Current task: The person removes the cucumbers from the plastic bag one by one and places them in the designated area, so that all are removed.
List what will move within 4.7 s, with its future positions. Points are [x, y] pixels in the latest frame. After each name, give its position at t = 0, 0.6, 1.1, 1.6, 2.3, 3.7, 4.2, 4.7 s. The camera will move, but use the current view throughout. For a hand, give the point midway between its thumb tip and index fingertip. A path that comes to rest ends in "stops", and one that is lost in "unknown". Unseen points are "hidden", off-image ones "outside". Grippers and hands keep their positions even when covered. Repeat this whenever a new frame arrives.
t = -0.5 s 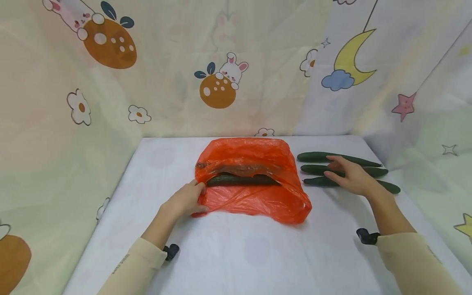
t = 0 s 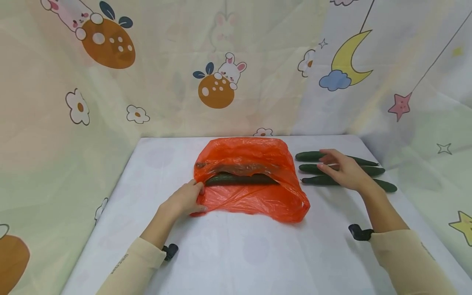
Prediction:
dark green cucumber: [242, 179] [242, 179] [242, 179] [242, 179] [242, 179] [240, 178] [241, 184] [242, 189]
right hand: [322, 159] [302, 153] [282, 150] [262, 150] [238, 162] [230, 178] [234, 182] [235, 191]

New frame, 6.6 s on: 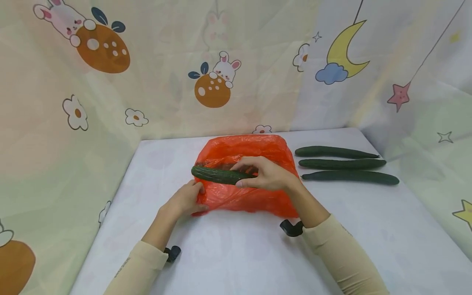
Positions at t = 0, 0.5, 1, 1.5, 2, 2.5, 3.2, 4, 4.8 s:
dark green cucumber: [235, 178] [237, 166] [247, 155] [272, 153] [299, 159] [322, 167] [343, 179] [348, 187] [346, 186]
right hand: [235, 181] [241, 168] [250, 157] [272, 154] [296, 160] [320, 168] [339, 181] [345, 188] [339, 180]

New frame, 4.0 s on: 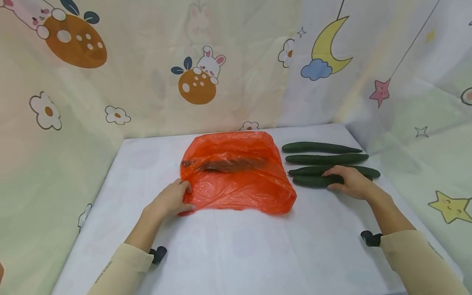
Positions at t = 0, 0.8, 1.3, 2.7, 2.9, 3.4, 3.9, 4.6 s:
right hand: [330, 183] [324, 175] [310, 169] [270, 166] [260, 167] [239, 171] [227, 173] [215, 179]

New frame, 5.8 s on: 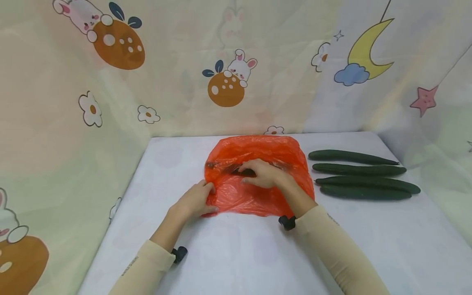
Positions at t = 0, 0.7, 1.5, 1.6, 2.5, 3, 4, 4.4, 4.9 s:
red plastic bag: [259, 176] [257, 175] [256, 174] [256, 174] [260, 184] [263, 190] [267, 198] [269, 201] [265, 203]
dark green cucumber: [253, 169] [252, 168] [252, 169] [252, 168] [261, 178] [265, 186] [267, 190] [270, 192] [262, 179]
right hand: [242, 178] [243, 171] [245, 172] [245, 172] [254, 181] [259, 187] [266, 193] [269, 194] [271, 183]

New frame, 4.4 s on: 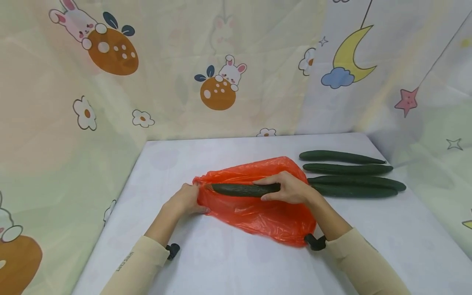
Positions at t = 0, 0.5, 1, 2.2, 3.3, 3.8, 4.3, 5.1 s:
red plastic bag: [260, 200] [255, 201] [251, 200] [229, 177] [236, 186] stops
dark green cucumber: [260, 191] [251, 178] [253, 148] [303, 106] [337, 148] [340, 178] [347, 194] [360, 203]
left hand: [205, 202] [204, 201] [204, 202] [186, 204] [184, 197] [185, 189] [178, 194] [185, 179]
right hand: [259, 192] [260, 182] [265, 162] [297, 129] [345, 159] [344, 186] [347, 197] [360, 207]

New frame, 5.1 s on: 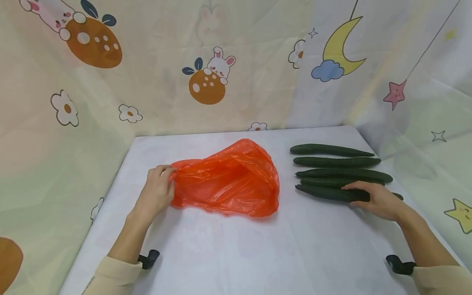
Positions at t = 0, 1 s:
left hand: [174, 175] [179, 163]

